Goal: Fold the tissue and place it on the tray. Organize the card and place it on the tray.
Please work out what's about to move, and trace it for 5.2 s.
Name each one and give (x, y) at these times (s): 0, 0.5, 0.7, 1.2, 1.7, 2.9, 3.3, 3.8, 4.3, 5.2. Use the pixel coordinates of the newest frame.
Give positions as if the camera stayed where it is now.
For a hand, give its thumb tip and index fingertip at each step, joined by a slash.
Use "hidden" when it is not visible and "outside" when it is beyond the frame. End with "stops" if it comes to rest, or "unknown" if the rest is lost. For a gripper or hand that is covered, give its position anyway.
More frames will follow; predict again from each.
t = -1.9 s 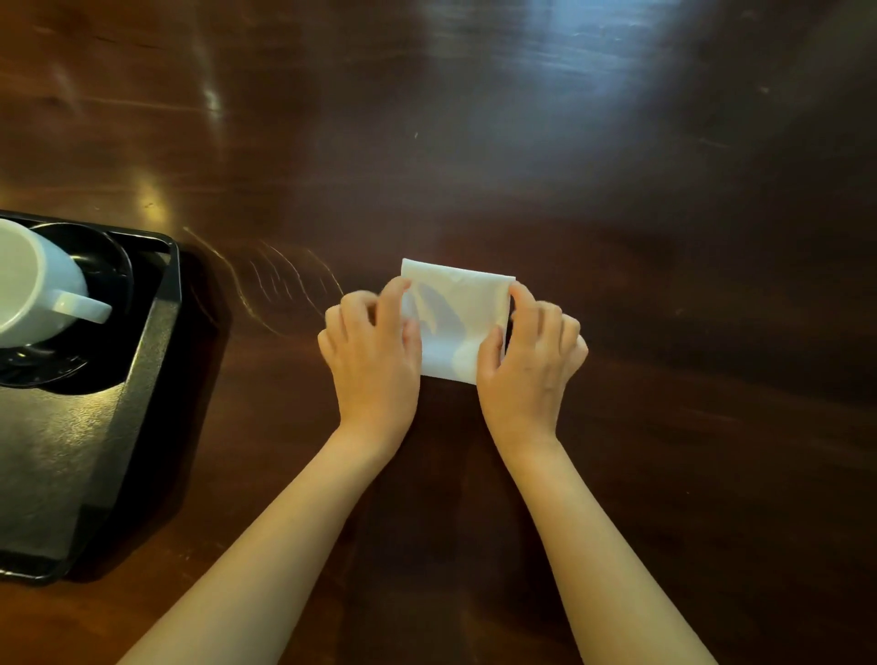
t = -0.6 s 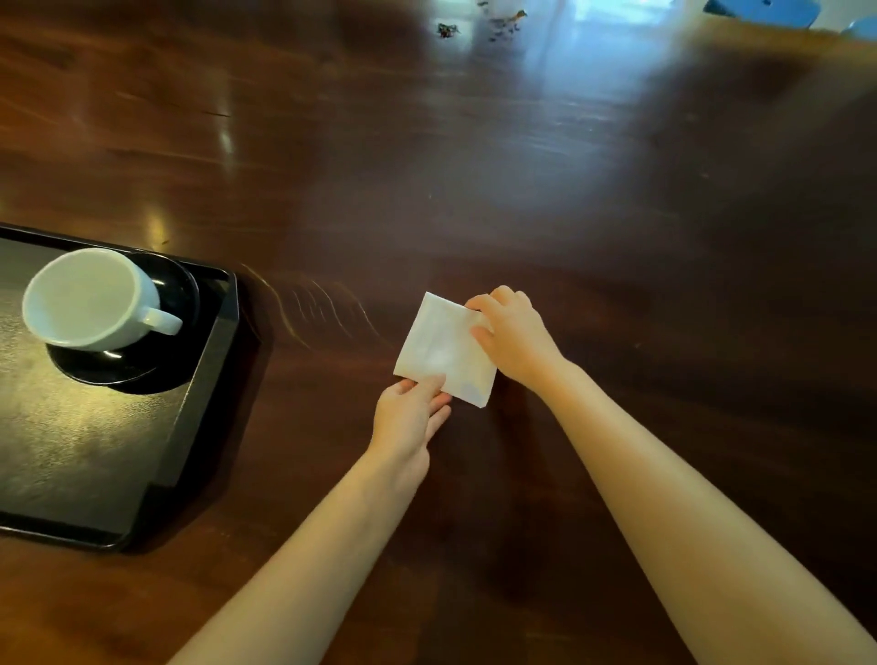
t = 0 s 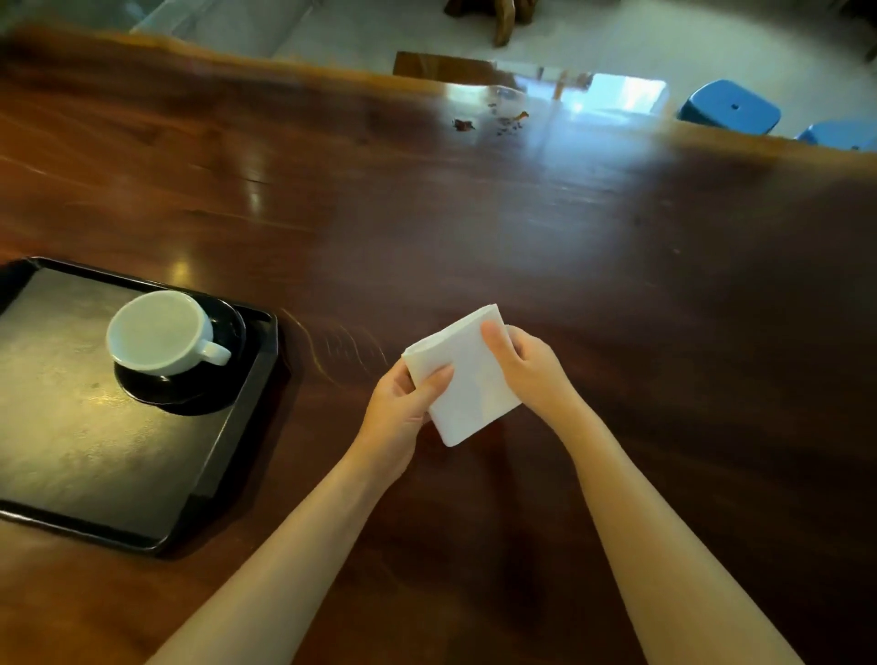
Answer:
folded white tissue: (465, 374) (305, 352) (209, 350) outside outside (85, 329) (86, 324) (57, 320) stops
left hand: (454, 367)/(450, 342) (252, 331)/(287, 311) (102, 309)/(139, 310) outside outside (19, 338)/(38, 323) (17, 337)/(28, 311) outside/(3, 292) outside outside
right hand: (481, 321)/(474, 341) (331, 279)/(331, 319) (231, 275)/(233, 317) outside outside (49, 354)/(92, 332) (57, 354)/(98, 323) (38, 340)/(77, 298) outside outside

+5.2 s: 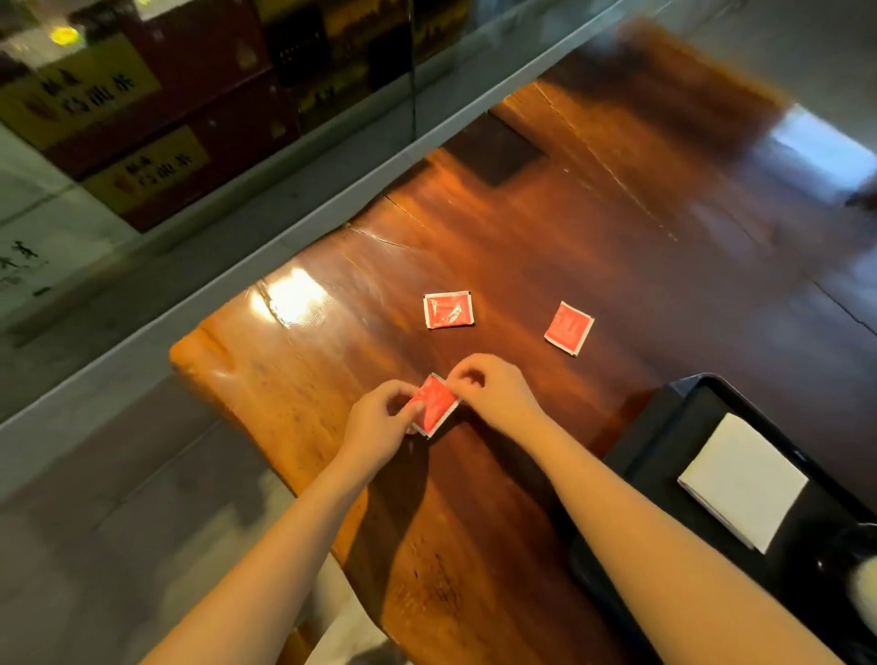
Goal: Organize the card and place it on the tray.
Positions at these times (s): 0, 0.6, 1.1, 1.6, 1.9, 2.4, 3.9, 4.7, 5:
red card packet: (433, 404) (387, 370) (461, 347) (480, 346) (477, 342) (581, 328) (774, 638) (694, 594) (706, 604)
red card packet: (448, 310) (452, 322) (463, 353) (479, 351) (475, 348) (579, 332) (796, 655) (728, 619) (730, 621)
red card packet: (569, 328) (569, 328) (569, 328) (569, 327) (565, 327) (615, 344) outside (737, 651) (739, 656)
left hand: (420, 395)/(426, 397) (378, 366)/(380, 359) (452, 342)/(458, 336) (474, 344)/(475, 338) (470, 339)/(473, 333) (591, 327)/(581, 305) outside/(801, 594) (695, 604)/(709, 555) (702, 640)/(736, 576)
right hand: (453, 378)/(450, 378) (454, 324)/(467, 311) (469, 353)/(483, 352) (570, 332)/(592, 307) (560, 330)/(575, 315) (607, 355)/(624, 293) (803, 660)/(795, 630) (748, 631)/(759, 627) (744, 627)/(759, 630)

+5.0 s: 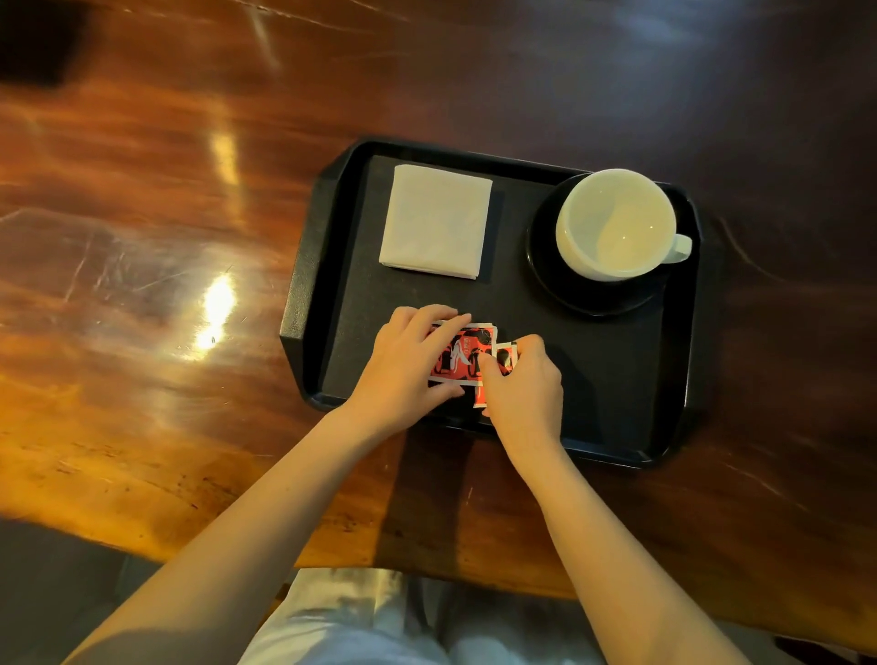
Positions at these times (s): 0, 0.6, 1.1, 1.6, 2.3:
left hand: (461, 383)/(463, 312) (457, 378)/(470, 314) (457, 379)/(470, 313) (456, 378)/(469, 314) (440, 379)/(448, 305)
right hand: (485, 349)/(506, 341) (521, 346)/(525, 334) (490, 400)/(506, 323) (489, 392)/(511, 325) (478, 390)/(496, 318)

